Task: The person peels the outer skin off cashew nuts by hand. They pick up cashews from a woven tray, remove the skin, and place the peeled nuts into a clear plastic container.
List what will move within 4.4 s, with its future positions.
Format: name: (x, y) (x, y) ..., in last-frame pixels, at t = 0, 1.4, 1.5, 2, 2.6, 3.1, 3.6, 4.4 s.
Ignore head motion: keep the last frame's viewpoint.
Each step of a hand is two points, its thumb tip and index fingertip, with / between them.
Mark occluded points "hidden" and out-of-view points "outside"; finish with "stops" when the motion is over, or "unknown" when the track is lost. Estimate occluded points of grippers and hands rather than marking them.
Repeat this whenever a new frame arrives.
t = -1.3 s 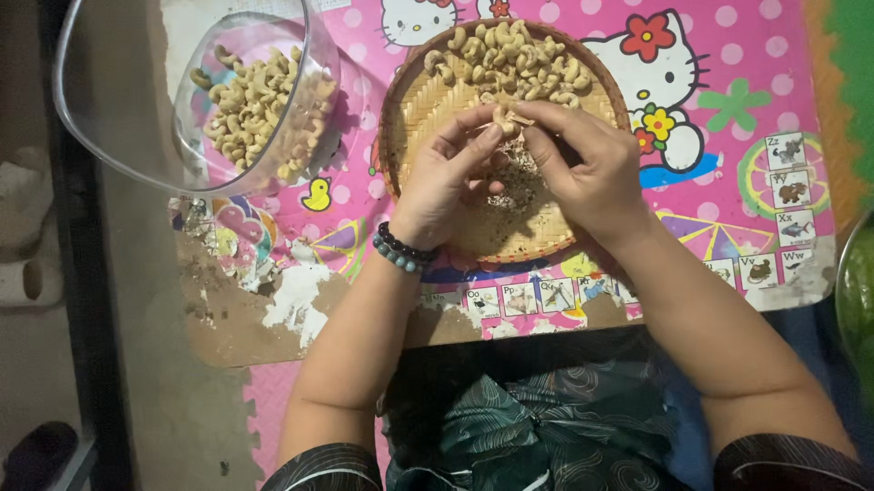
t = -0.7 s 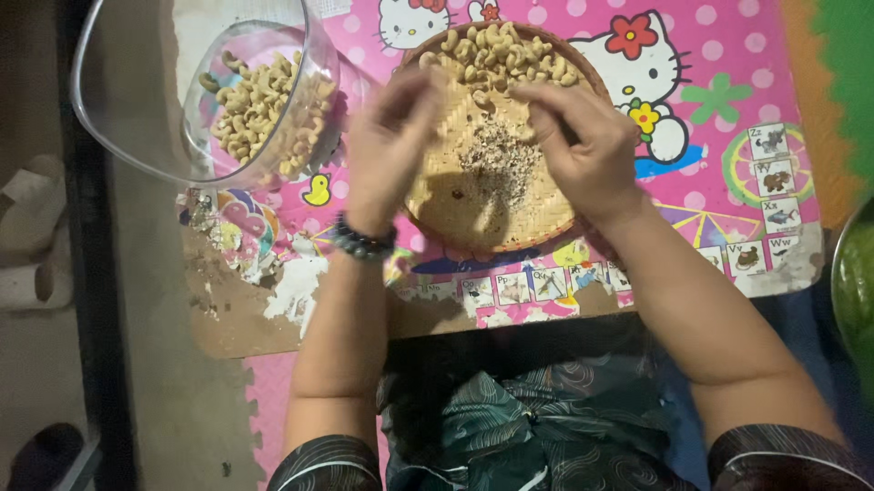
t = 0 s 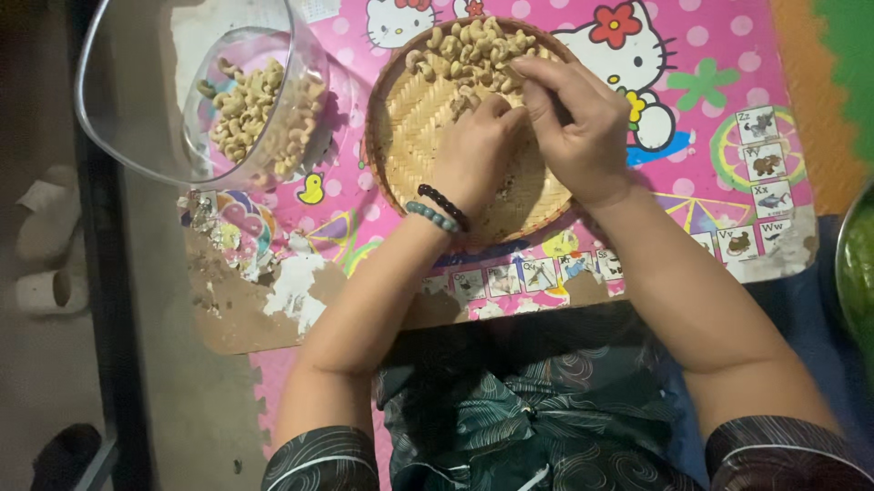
left hand: (512, 130)/(519, 119) (475, 130)/(454, 95) (474, 128)/(454, 94) (484, 134)/(462, 103) (474, 131)/(454, 99) (475, 134)/(457, 98) stops
right hand: (526, 81)/(520, 65) (485, 118)/(471, 103) (485, 116)/(471, 102) (493, 117)/(474, 107) (487, 119)/(470, 108) (491, 114)/(476, 105) (495, 116)/(478, 108) (494, 120)/(476, 109)

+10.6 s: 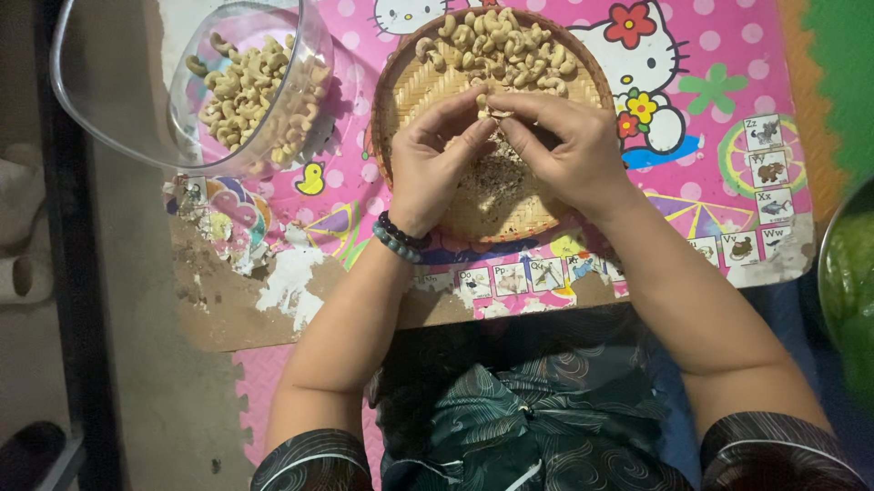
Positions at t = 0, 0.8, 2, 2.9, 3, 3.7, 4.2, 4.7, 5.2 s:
left hand: (492, 128)/(483, 91) (491, 128)/(490, 96) (493, 132)/(499, 106) (485, 122)/(489, 91) (488, 124)/(491, 91) (491, 127)/(487, 89) (492, 128)/(487, 91) (491, 129)/(485, 95) (494, 132)/(490, 102)

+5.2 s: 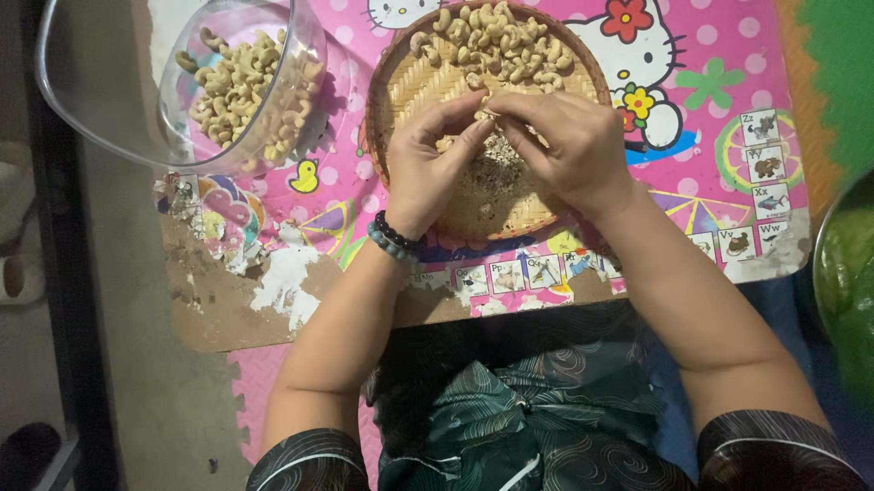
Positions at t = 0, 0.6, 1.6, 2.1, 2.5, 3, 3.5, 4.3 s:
small thin peeling blade: hidden hidden (502, 96) (499, 104) (496, 109) (496, 102) (514, 77) hidden
left hand: (490, 128)/(485, 96) (486, 122)/(485, 96) (492, 124)/(483, 90) (493, 127)/(483, 90) (494, 127)/(481, 100) (493, 127)/(482, 96) (467, 108)/(490, 98) (425, 48)/(426, 65)
right hand: (500, 118)/(491, 103) (501, 116)/(493, 98) (513, 103)/(504, 86) (503, 118)/(498, 94) (501, 118)/(490, 97) (505, 111)/(495, 91) (524, 87)/(514, 68) (522, 87)/(515, 71)

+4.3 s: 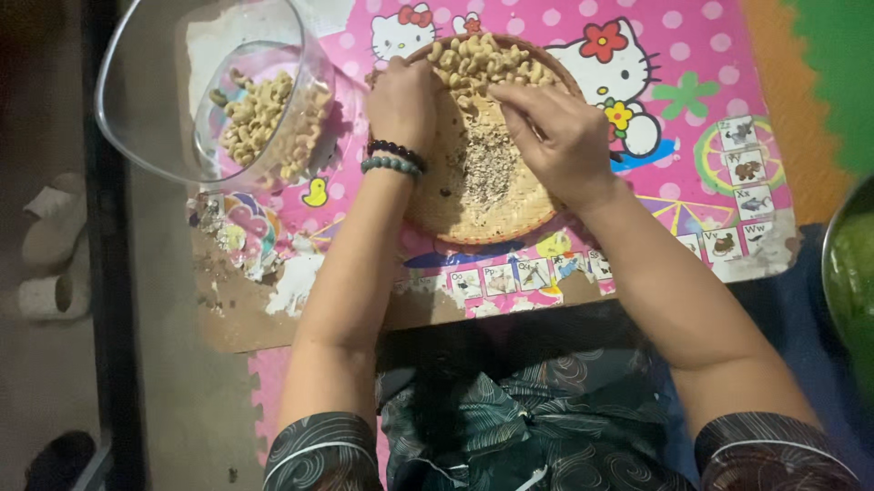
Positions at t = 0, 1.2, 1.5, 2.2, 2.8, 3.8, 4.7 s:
left hand: (425, 79)/(426, 93) (462, 144)/(465, 123) (462, 142)/(464, 125) (468, 144)/(471, 130) (464, 143)/(467, 129) (465, 146)/(464, 128) (465, 143)/(463, 115)
right hand: (503, 107)/(494, 93) (475, 139)/(465, 118) (473, 140)/(465, 121) (487, 121)/(476, 108) (479, 132)/(468, 122) (476, 136)/(465, 120) (487, 123)/(477, 115)

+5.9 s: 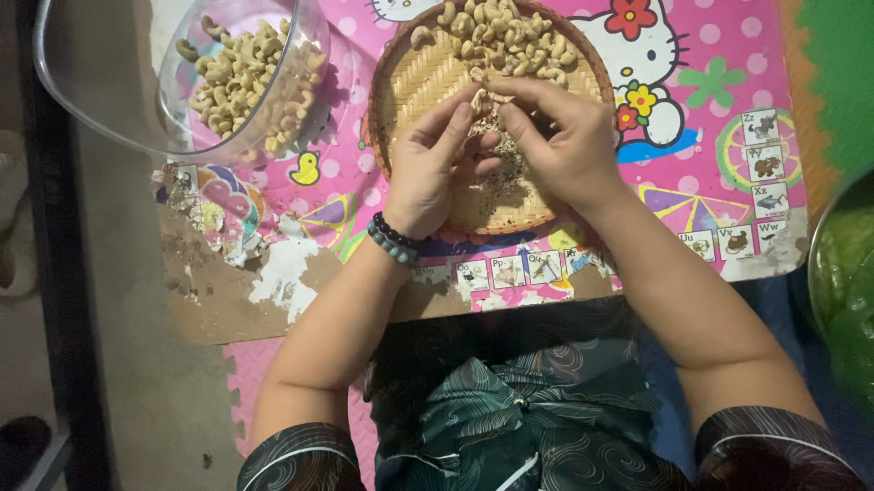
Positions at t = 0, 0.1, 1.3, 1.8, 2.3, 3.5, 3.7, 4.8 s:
left hand: (470, 116)/(476, 87) (471, 115)/(478, 89) (472, 117)/(470, 88) (476, 123)/(468, 103) (472, 118)/(470, 90) (468, 118)/(469, 86) (480, 124)/(479, 87) (476, 123)/(480, 98)
right hand: (502, 110)/(494, 84) (496, 114)/(488, 88) (496, 122)/(485, 105) (500, 113)/(487, 99) (496, 120)/(487, 96) (501, 109)/(490, 84) (499, 117)/(486, 88) (495, 116)/(484, 95)

